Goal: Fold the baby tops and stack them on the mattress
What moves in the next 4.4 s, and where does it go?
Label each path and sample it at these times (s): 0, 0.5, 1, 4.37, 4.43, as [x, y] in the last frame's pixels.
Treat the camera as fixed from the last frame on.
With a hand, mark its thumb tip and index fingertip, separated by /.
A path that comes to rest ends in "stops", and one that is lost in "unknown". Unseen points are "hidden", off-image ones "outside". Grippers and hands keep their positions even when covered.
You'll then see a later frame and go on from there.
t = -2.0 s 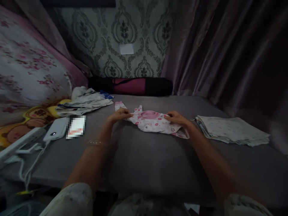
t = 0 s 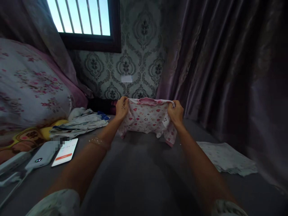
pink patterned long-sleeve baby top: [147, 117] [145, 126] [139, 153] [138, 142] [138, 142]
left hand: [127, 100]/[129, 100] [117, 92]/[117, 89] [127, 127]/[127, 128] [159, 131]/[158, 128] [159, 131]/[158, 128]
right hand: [171, 103]/[169, 103] [178, 99]/[178, 102] [159, 128]/[159, 130] unknown

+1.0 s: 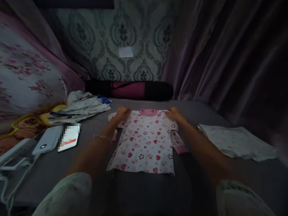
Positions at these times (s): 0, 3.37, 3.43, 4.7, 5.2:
pink patterned long-sleeve baby top: [145, 137] [143, 125] [143, 126] [144, 126] [146, 125]
left hand: [130, 111]/[131, 112] [165, 114]/[164, 111] [165, 114]/[164, 111] [163, 116]/[161, 112] [143, 125]/[142, 119]

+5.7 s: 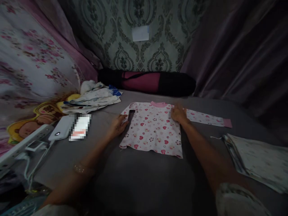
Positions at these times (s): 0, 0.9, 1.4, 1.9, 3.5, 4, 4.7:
left hand: [128, 121]/[128, 117] [118, 127]/[124, 126] [103, 95]/[105, 97] unknown
right hand: [170, 109]/[172, 105] [155, 105]/[157, 100] [139, 105]/[139, 103] [134, 107]/[138, 103] [178, 111]/[175, 114] [178, 124]/[180, 125] [177, 131]/[177, 134]

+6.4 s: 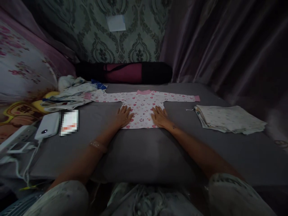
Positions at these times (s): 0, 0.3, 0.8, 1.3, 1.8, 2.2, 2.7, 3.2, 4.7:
left hand: [133, 114]/[130, 108] [129, 114]/[127, 108] [133, 108]/[131, 104] [136, 112]/[134, 105] [140, 122]/[139, 114] [138, 127]/[139, 119] [125, 127]/[127, 122] [141, 111]/[142, 110] [156, 104]/[156, 101]
right hand: [151, 114]/[152, 108] [156, 113]/[157, 108] [153, 107]/[156, 102] [151, 109]/[154, 103] [146, 120]/[146, 112] [143, 128]/[141, 120] [164, 127]/[159, 123] unknown

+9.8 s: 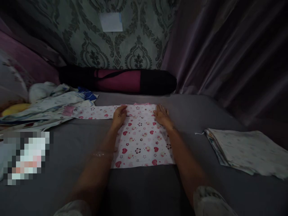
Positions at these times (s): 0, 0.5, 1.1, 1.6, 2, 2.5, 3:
right hand: [154, 111]/[156, 106] [153, 112]/[156, 107] [153, 111]/[157, 107] [133, 112]/[134, 106] [133, 113]/[132, 107] [141, 110]/[144, 105] [150, 107]/[154, 103]

